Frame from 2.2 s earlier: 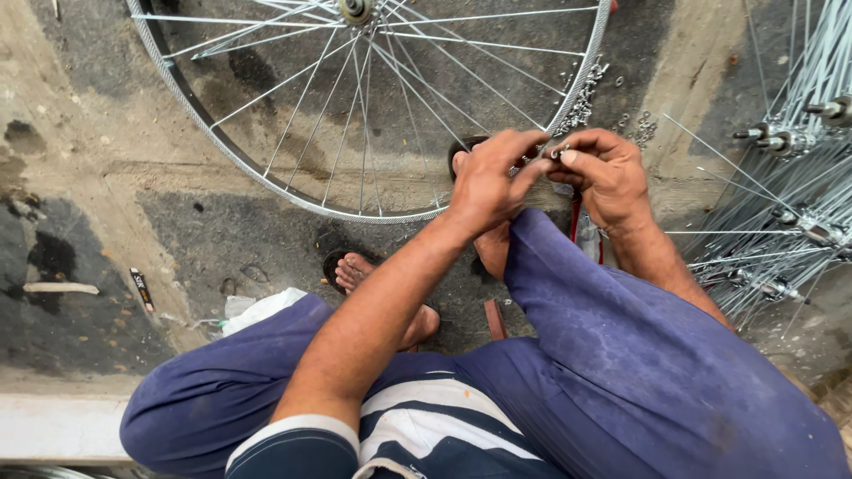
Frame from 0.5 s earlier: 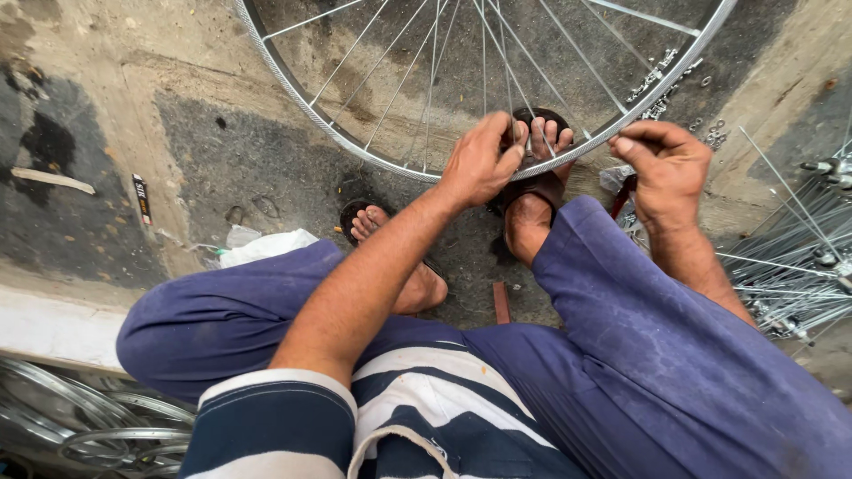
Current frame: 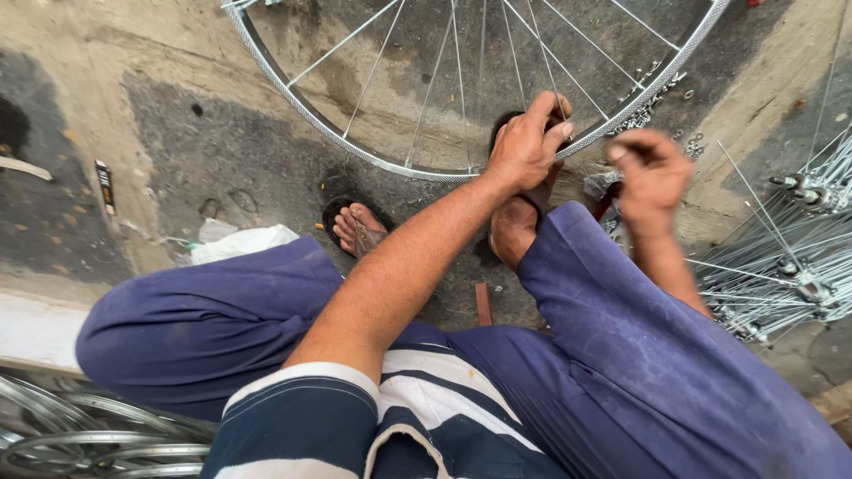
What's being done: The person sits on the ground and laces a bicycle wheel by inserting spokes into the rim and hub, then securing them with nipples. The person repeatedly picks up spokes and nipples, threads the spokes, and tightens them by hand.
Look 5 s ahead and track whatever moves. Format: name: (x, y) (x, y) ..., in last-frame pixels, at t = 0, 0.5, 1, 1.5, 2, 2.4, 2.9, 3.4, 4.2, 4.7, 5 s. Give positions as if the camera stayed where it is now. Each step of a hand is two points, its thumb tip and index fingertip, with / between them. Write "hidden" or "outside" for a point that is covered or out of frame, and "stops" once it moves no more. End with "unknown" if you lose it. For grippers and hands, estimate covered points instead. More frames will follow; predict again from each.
spoked silver bicycle wheel: (473, 27) (475, 37) (484, 40) (480, 31) (481, 25) outside outside outside outside outside outside
left hand: (571, 123)/(564, 109) (571, 128)/(564, 116) (567, 133)/(565, 115) (580, 151)/(590, 129) (572, 142)/(598, 124) (577, 138)/(609, 102) (587, 158)/(613, 119) (588, 150)/(605, 127) (597, 137)/(611, 123) (614, 130)/(629, 112) (486, 46)/(485, 0)
right hand: (611, 146)/(621, 137) (580, 155)/(598, 157) (580, 152)/(588, 144) (579, 159)/(588, 149) (574, 159)/(585, 155) (579, 151)/(588, 143) (587, 152)/(591, 141) (586, 152)/(589, 137) (592, 160)/(596, 145) (614, 139)/(618, 128) (611, 147)/(644, 131)

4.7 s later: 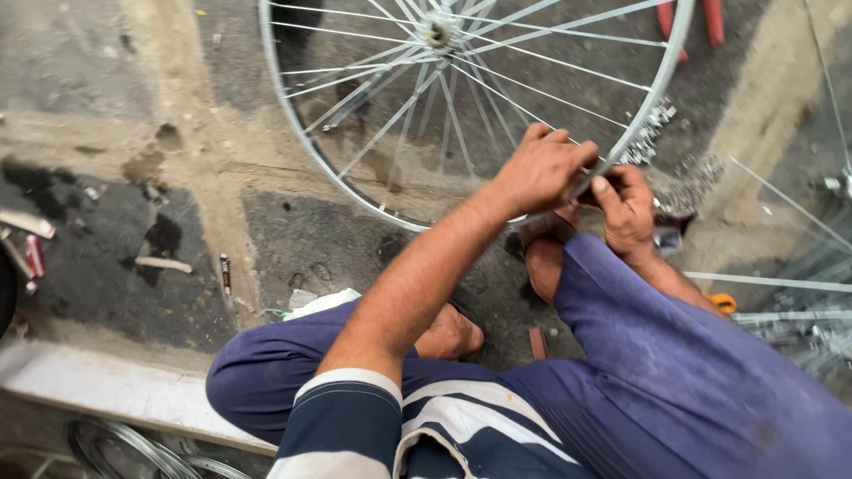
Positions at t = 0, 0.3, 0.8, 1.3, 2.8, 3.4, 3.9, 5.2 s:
spoked silver bicycle wheel: (442, 35) (460, 52) (472, 56) (467, 44) (450, 79) (442, 78) (451, 55) (274, 48)
left hand: (584, 175)/(591, 159) (467, 136)/(458, 108) (427, 109)/(425, 116) (498, 142)/(504, 152) (522, 200)/(502, 176) (539, 216)/(535, 207) (520, 201)/(513, 203) (382, 101)/(386, 109)
right hand: (599, 186)/(601, 176) (600, 193)/(626, 175) (593, 195)/(634, 168) (599, 182)/(642, 156) (651, 207)/(655, 202) (653, 179)/(645, 181) (643, 166)/(646, 170) outside

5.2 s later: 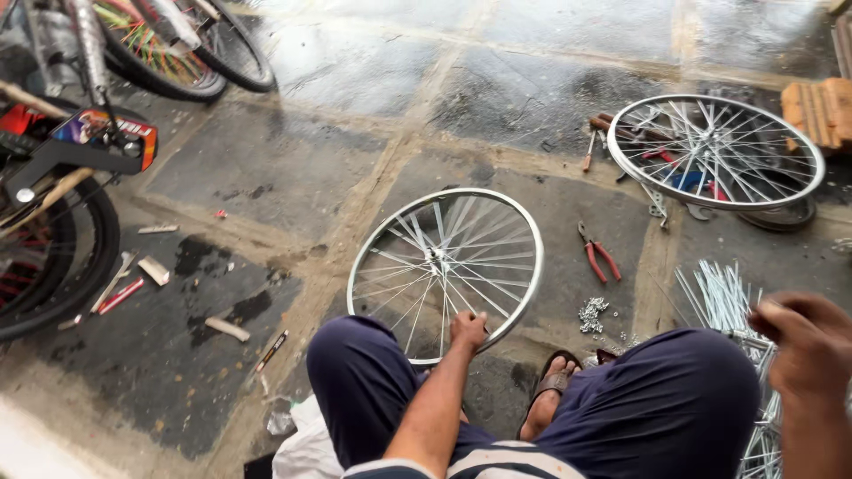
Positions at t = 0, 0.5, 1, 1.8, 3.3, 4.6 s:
spoked silver bicycle wheel: (439, 263) (429, 258) (445, 259) (445, 262) (446, 293) (448, 290)
left hand: (487, 309)/(482, 318) (511, 299)/(502, 296) (530, 312)/(534, 305) (533, 317)/(530, 313) (537, 328)/(527, 330) (546, 347)/(544, 335)
right hand: (775, 307)/(775, 306) (541, 292)/(539, 293) (530, 302)/(531, 307) (532, 316)/(533, 313) (548, 345)/(557, 333) (558, 353)/(556, 346)

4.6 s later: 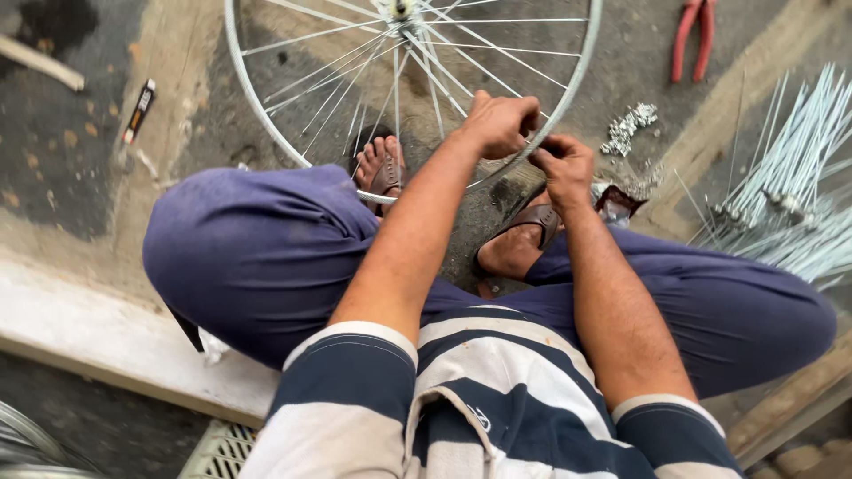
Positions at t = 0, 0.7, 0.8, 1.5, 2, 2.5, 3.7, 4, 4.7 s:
left hand: (525, 147)/(530, 128) (523, 148)/(533, 134) (525, 145)/(531, 134) (524, 145)/(530, 139) (522, 145)/(530, 136) (523, 146)/(532, 137) (516, 140)/(510, 143) (561, 130)/(567, 113) (528, 108)/(531, 104)
right hand: (535, 151)/(535, 141) (526, 160)/(529, 151) (528, 159)/(530, 151) (525, 156)/(528, 149) (522, 159)/(528, 150) (530, 164)/(533, 151) (605, 184)/(609, 179) (576, 122)/(582, 115) (609, 132)/(608, 128)

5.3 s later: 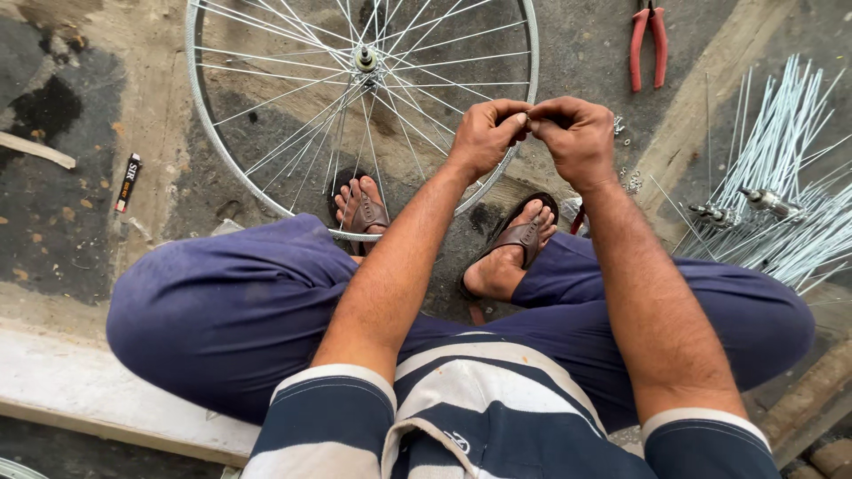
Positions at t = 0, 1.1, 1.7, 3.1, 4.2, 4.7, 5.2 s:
spoked silver bicycle wheel: (366, 63) (366, 63) (366, 63) (358, 78) (362, 81) (366, 67) (368, 94)
left hand: (524, 116)/(533, 111) (511, 161)/(520, 159) (514, 189)/(540, 171) (493, 159)/(499, 145) (468, 141)/(436, 134) (458, 164)/(450, 165) (481, 148)/(478, 148)
right hand: (534, 118)/(530, 111) (524, 175)/(521, 169) (541, 173)/(539, 175) (511, 170)/(519, 167) (512, 167)/(518, 163) (525, 149)/(532, 145) (510, 186)/(509, 177)

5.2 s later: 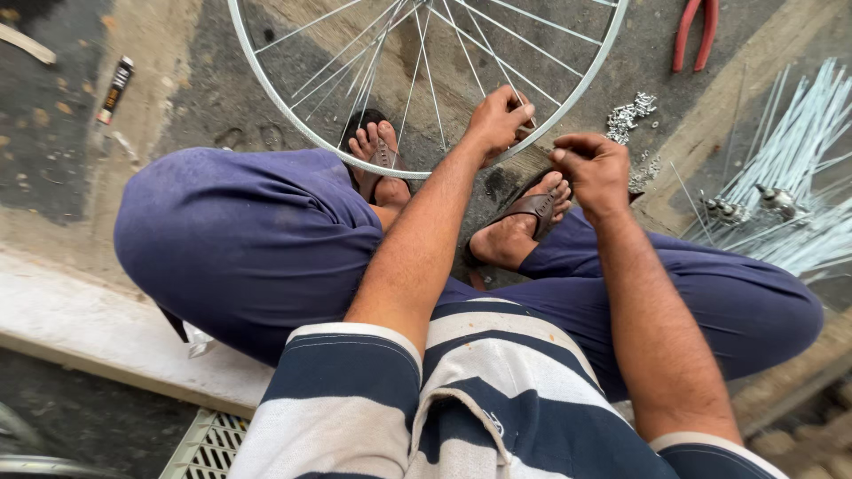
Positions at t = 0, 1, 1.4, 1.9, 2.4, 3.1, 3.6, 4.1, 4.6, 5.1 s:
spoked silver bicycle wheel: (426, 13) (431, 21) (441, 22) (437, 18) (439, 6) outside outside outside outside outside
left hand: (531, 108)/(526, 107) (541, 92)/(536, 91) (547, 93)/(539, 94) (545, 96)/(537, 97) (547, 94)/(541, 98) (556, 109)/(544, 88) (555, 105)/(536, 88) (562, 114)/(561, 103) (577, 114)/(578, 104) (581, 100)/(573, 106)
right hand: (557, 153)/(559, 143) (554, 124)/(580, 114) (558, 125)/(577, 117) (555, 126)/(576, 121) (551, 124)/(580, 118) (555, 131)/(560, 121) (555, 127)/(560, 117) (571, 123)/(577, 110) (580, 123)/(589, 102) (573, 124)/(589, 100)

